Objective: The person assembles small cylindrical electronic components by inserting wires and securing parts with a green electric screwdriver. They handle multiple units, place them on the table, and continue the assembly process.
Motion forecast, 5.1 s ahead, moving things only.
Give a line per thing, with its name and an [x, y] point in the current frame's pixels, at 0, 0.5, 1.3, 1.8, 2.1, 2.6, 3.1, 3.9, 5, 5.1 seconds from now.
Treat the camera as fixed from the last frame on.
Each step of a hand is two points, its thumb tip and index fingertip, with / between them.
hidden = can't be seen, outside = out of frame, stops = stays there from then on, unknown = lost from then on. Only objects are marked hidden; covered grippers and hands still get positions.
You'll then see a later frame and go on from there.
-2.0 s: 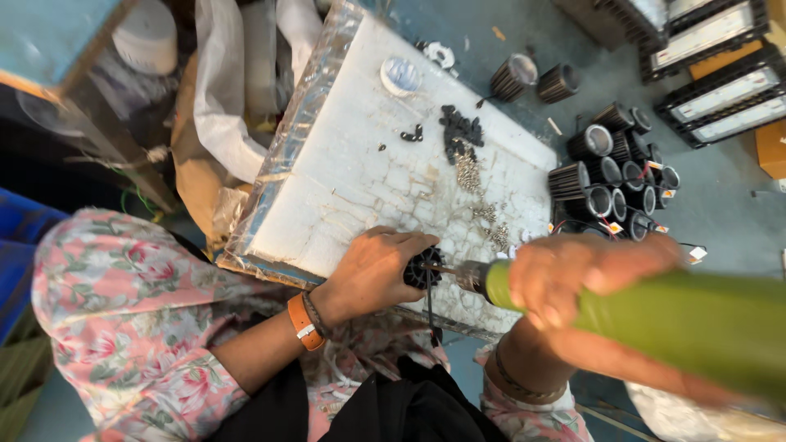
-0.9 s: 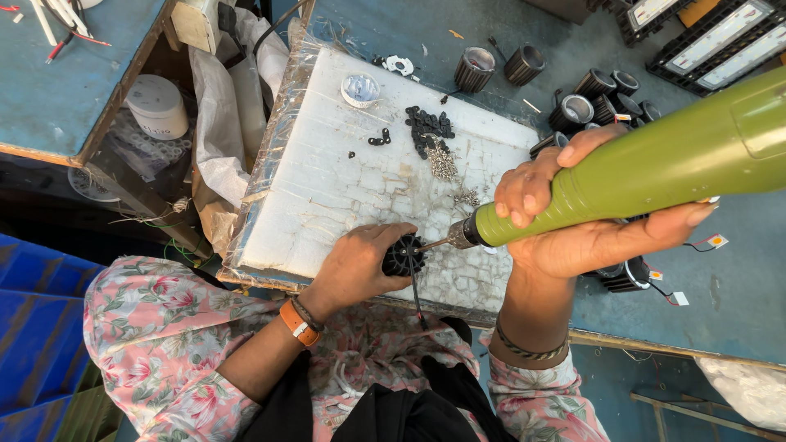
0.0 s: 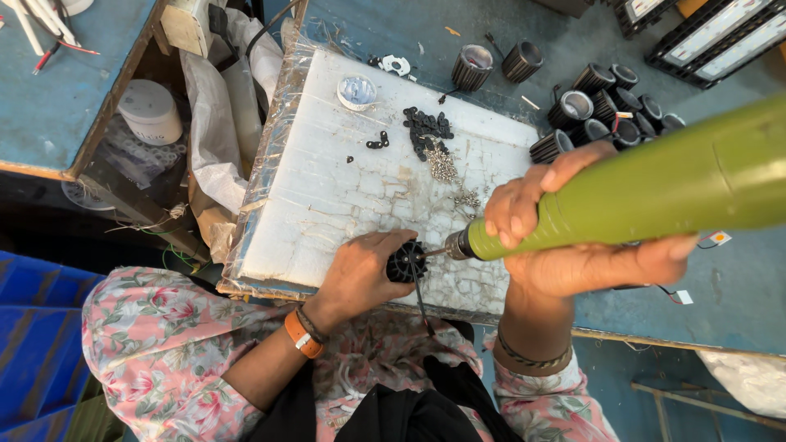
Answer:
green electric screwdriver: [639, 193] [615, 244] [675, 160] [660, 116] [681, 61] stops
black finned cylindrical lamp housing: [407, 262] [412, 246] [428, 283] [423, 281] [430, 285] [450, 281] [457, 293] [510, 115] [562, 106] [562, 106]
black finned cylindrical lamp housing: [550, 147] [550, 147] [550, 147] [550, 147] [550, 147] [550, 147] [550, 147] [550, 147] [425, 263] [408, 285]
left hand: [409, 281]/[414, 232] [406, 279]/[414, 233] [385, 250]/[417, 242] [375, 240]/[423, 249] [377, 243]/[423, 252] [381, 245]/[413, 253] [387, 265]/[411, 244] [389, 280]/[395, 263] [431, 303]/[418, 232] [432, 309]/[422, 241]
right hand: [715, 261]/[555, 205] [698, 309]/[562, 234] [675, 203]/[619, 153] [669, 128]/[656, 79] [511, 272]/[562, 215] [412, 310]/[427, 289] [405, 308]/[424, 292] [486, 99]/[524, 93] [459, 242]/[497, 217] [435, 270]/[513, 222]

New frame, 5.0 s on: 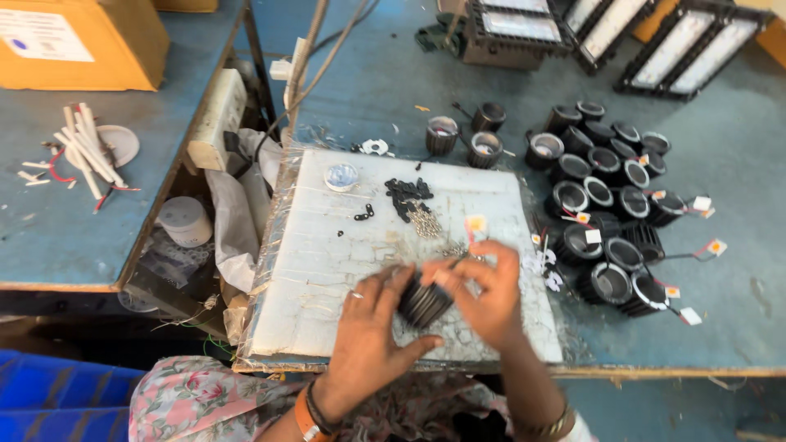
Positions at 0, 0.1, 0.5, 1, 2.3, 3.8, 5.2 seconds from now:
black finned cylindrical lamp housing: [424, 301] [411, 324] [422, 339] [421, 327] [414, 302] [402, 313] [398, 309]
left hand: [429, 337]/[403, 273] [431, 343]/[409, 281] [416, 381]/[424, 305] [426, 356]/[422, 287] [392, 318]/[431, 282] [392, 337]/[408, 289] [385, 289]/[384, 287]
right hand: [444, 276]/[471, 248] [427, 305]/[487, 249] [435, 307]/[436, 301] [443, 343]/[455, 331] [415, 362]/[416, 364] [424, 314]/[430, 289] [408, 292]/[405, 285]

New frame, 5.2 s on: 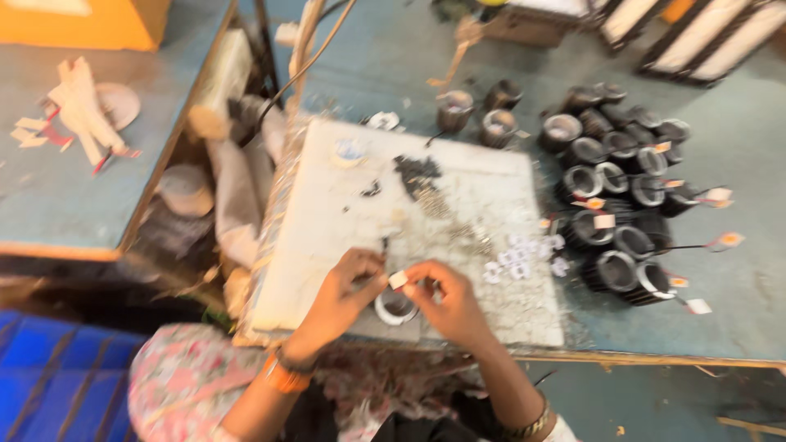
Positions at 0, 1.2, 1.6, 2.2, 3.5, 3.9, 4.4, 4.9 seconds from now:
white plastic LED holder: hidden [498, 267] [438, 269] [408, 291] [403, 302] [402, 295] [402, 297] [412, 297]
left hand: [383, 284]/[382, 281] [395, 302]/[389, 298] [399, 309]/[397, 300] [398, 301]/[392, 295] [393, 304]/[391, 303] [398, 302]/[398, 298] [396, 304]/[393, 300] [399, 313]/[404, 305]
right hand: [406, 287]/[404, 280] [490, 275]/[496, 264] [455, 264]/[449, 255] [414, 281]/[410, 276] [407, 306]/[392, 286] [406, 302]/[398, 287] [406, 296]/[397, 289] [416, 294]/[407, 292]

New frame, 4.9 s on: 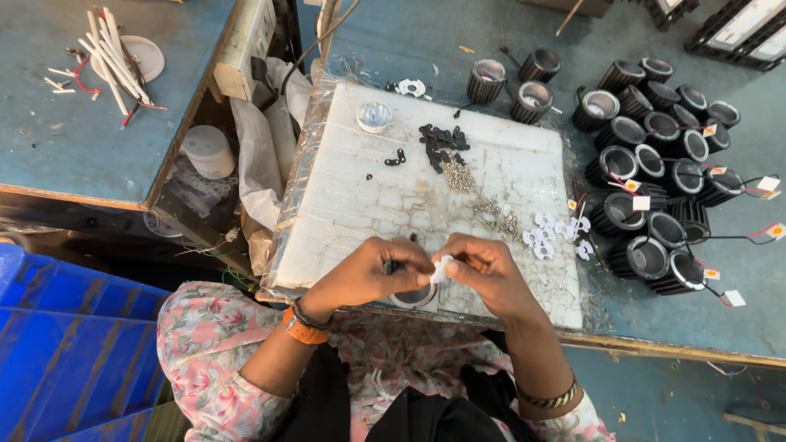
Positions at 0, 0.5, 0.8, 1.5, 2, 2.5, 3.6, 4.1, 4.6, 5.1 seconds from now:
black finned cylindrical lamp housing: [411, 287] [411, 287] [411, 287] [398, 234] [394, 238] [396, 228] stops
white plastic LED holder: [440, 269] [444, 276] [431, 246] [380, 172] [385, 181] [389, 163] [376, 155] [371, 149] stops
left hand: [426, 283]/[431, 276] [420, 282]/[426, 277] [407, 255]/[409, 255] [371, 180]/[369, 181] [378, 179]/[377, 182] [377, 166]/[373, 171] [367, 159]/[364, 165] [361, 153]/[355, 163] stops
right hand: [444, 266]/[434, 263] [451, 272]/[446, 271] [441, 241]/[435, 238] [409, 147]/[412, 141] [412, 125]/[413, 118] [397, 143]/[397, 130] [394, 119]/[400, 118] [393, 119]/[399, 119] [394, 122]/[398, 121] [407, 116]/[407, 118]

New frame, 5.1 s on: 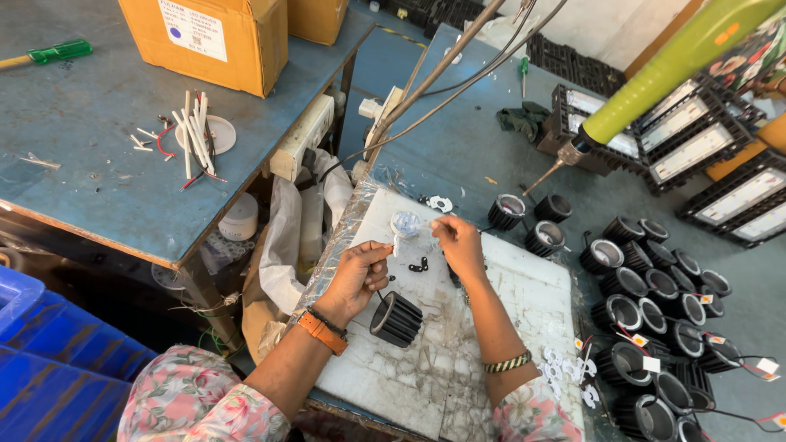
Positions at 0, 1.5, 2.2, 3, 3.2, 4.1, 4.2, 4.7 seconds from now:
black finned cylindrical lamp housing: [395, 319] [395, 315] [394, 317] [396, 318] [397, 315] [390, 332] [410, 348] [445, 406]
white plastic LED holder: [395, 246] [397, 244] [393, 245] [399, 245] [399, 242] [398, 271] [409, 286] [488, 386]
thin paste applicator stick: [424, 227] [407, 252] [411, 244] [419, 223] [412, 230] hidden hidden hidden
left hand: [388, 248]/[383, 253] [388, 248]/[389, 248] [385, 251]/[386, 249] [390, 247]/[390, 250] [390, 245]/[390, 248] [392, 276]/[394, 280] [402, 288]/[402, 294] [473, 383]/[470, 382]
right hand: [431, 224]/[430, 224] [414, 259]/[411, 248] [424, 254]/[422, 243] [431, 224]/[433, 218] [422, 232]/[421, 228] [369, 354]/[406, 307] [391, 378]/[414, 318] [409, 436]/[462, 356]

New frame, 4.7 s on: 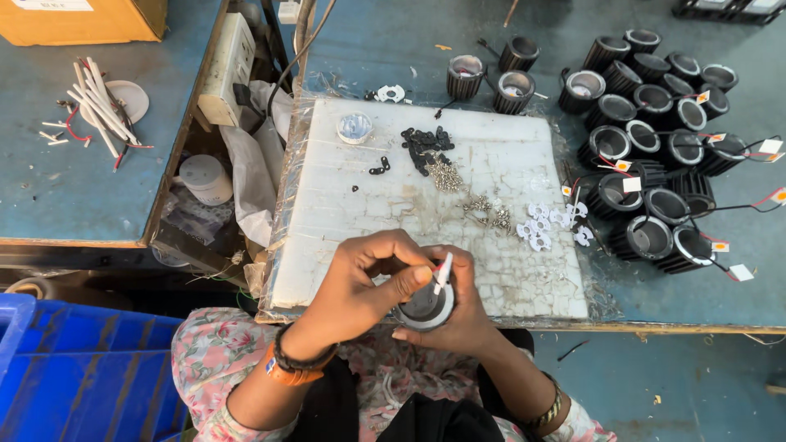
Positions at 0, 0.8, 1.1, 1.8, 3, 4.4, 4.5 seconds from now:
black finned cylindrical lamp housing: [425, 301] [434, 278] [419, 290] [397, 308] [427, 283] stops
white plastic LED holder: [442, 273] [445, 289] [433, 297] [406, 301] hidden [428, 277] [428, 277]
left hand: [425, 275]/[425, 275] [428, 295]/[431, 282] [420, 299]/[418, 287] [391, 314]/[381, 303] [417, 282]/[410, 280] [415, 312]/[422, 290] [413, 313]/[422, 289]
right hand: [399, 336]/[431, 252] [406, 309]/[456, 240] [397, 331]/[444, 244] [374, 346]/[411, 245] [420, 314]/[433, 285] [430, 318]/[432, 284] [431, 318]/[432, 284]

